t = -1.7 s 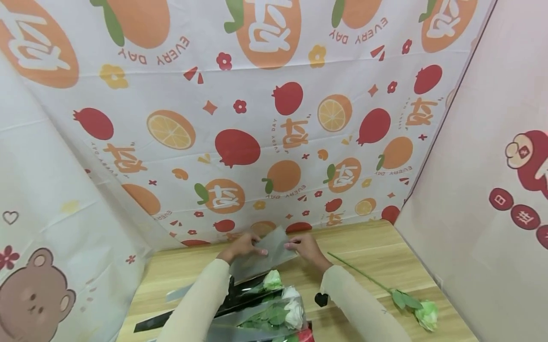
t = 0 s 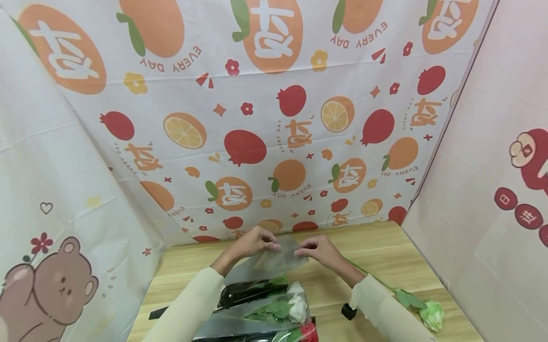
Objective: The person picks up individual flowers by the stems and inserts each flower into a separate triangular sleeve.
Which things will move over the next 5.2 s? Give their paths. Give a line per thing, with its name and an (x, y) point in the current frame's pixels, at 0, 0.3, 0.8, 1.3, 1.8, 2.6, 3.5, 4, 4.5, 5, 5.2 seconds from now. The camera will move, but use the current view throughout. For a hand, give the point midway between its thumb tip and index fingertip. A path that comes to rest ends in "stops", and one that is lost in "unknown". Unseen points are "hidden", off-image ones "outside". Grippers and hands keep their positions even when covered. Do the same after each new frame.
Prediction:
right hand: (281, 252) (286, 243) (277, 241) (279, 243) (276, 244) (278, 256) (281, 256) (287, 252) (279, 264) (280, 269) (281, 269)

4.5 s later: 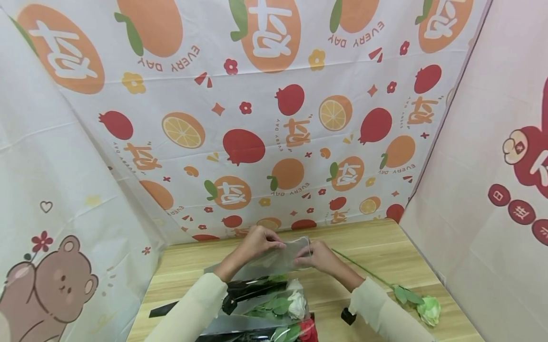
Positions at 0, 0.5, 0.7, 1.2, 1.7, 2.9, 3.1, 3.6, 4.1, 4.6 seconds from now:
pale green rose with long stem: (395, 288) (395, 288) (395, 288) (395, 288) (395, 288) (394, 289) (394, 280) (386, 248) (380, 232) (373, 228)
left hand: (271, 248) (271, 254) (269, 254) (268, 254) (267, 254) (262, 255) stops
right hand: (278, 262) (279, 267) (280, 267) (293, 253) (339, 248) (361, 276) (365, 270) (359, 246) (350, 232) (342, 232)

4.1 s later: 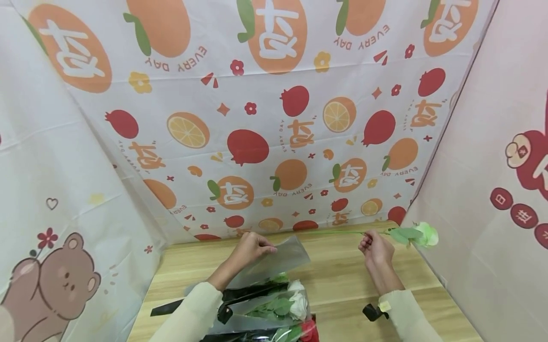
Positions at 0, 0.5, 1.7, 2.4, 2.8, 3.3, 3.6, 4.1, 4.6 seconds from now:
pale green rose with long stem: (384, 233) (378, 229) (331, 228) (311, 237) (301, 245) (299, 241) (299, 240) (301, 237) (295, 240)
right hand: (353, 233) (345, 233) (298, 240) (284, 237) (276, 242) (280, 243) (285, 235) (287, 231) (282, 233)

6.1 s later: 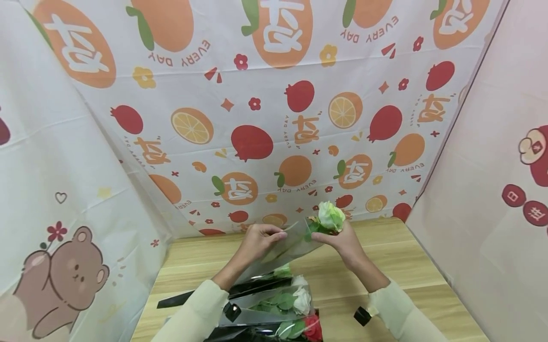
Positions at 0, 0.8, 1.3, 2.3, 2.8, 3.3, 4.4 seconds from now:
translucent gray triangular flower sleeve: (271, 258) (274, 259) (273, 258) (268, 261) (268, 260) (266, 261) (245, 253)
pale green rose with long stem: (296, 243) (292, 250) (282, 254) (276, 259) (276, 257) (275, 256) (258, 251)
left hand: (272, 237) (277, 240) (276, 238) (278, 241) (277, 241) (275, 238) (260, 232)
right hand: (305, 222) (323, 206) (310, 214) (297, 218) (300, 224) (300, 249) (277, 252)

